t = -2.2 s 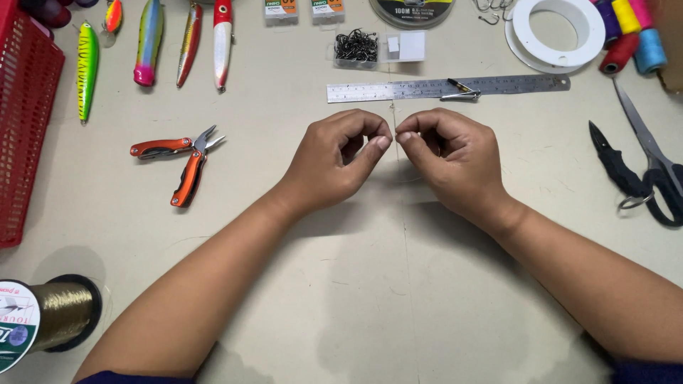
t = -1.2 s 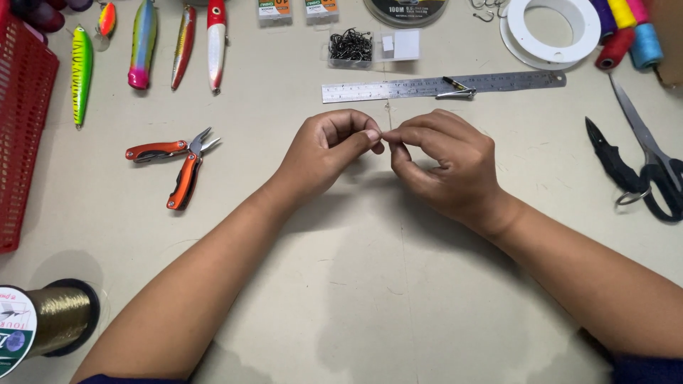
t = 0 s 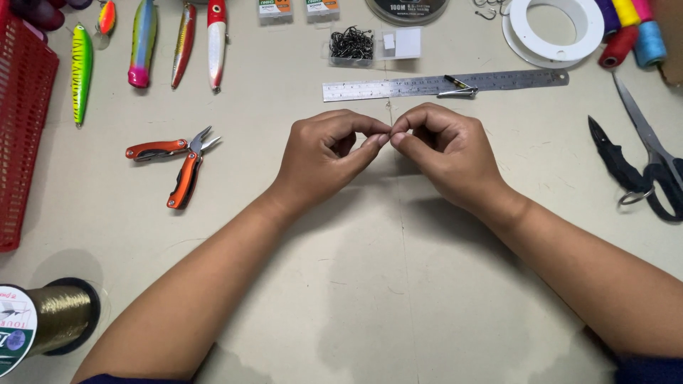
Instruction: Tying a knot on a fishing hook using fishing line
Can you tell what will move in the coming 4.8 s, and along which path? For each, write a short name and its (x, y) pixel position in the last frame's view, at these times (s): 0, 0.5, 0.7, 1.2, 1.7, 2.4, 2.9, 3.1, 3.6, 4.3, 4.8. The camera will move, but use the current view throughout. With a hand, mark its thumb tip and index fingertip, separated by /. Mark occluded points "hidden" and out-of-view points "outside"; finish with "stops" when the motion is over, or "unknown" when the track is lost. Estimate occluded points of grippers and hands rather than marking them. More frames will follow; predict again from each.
left hand: (380, 136)/(385, 129) (380, 141)/(385, 137) (381, 144)/(386, 141) (373, 134)/(377, 135) (379, 139)/(382, 137) (383, 137)/(394, 131) (379, 139)/(386, 132) (380, 139)/(388, 133) (377, 137)/(382, 132) (378, 141)/(381, 137) (378, 147)/(383, 142)

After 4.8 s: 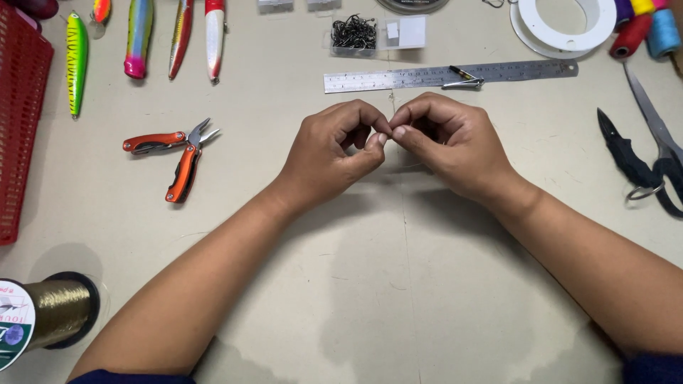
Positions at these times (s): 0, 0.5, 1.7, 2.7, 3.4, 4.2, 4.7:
right hand: (396, 132)/(391, 126) (399, 130)/(392, 129) (399, 130)/(392, 131) (400, 133)/(401, 134) (411, 125)/(412, 128) (415, 115)/(414, 114) (400, 132)/(400, 121)

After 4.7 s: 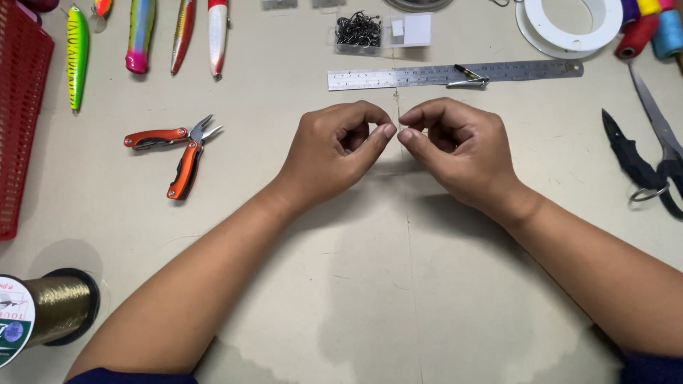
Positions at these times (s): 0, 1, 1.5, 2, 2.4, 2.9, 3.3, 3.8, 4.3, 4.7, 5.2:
left hand: (385, 128)/(392, 127) (385, 132)/(391, 131) (385, 136)/(389, 134) (383, 140)/(387, 138) (383, 138)/(388, 136) (387, 135)/(396, 127) (384, 135)/(390, 129) (379, 134)/(389, 126) (375, 136)/(389, 131) (369, 143)/(380, 140) (376, 138)/(336, 158)
right hand: (407, 131)/(407, 120) (402, 130)/(398, 129) (406, 133)/(403, 134) (397, 139)/(394, 130) (406, 129)/(400, 129) (409, 125)/(402, 127) (406, 132)/(400, 128) (406, 127)/(402, 129) (417, 131)/(413, 134) (420, 139)/(416, 140) (423, 139)/(418, 138)

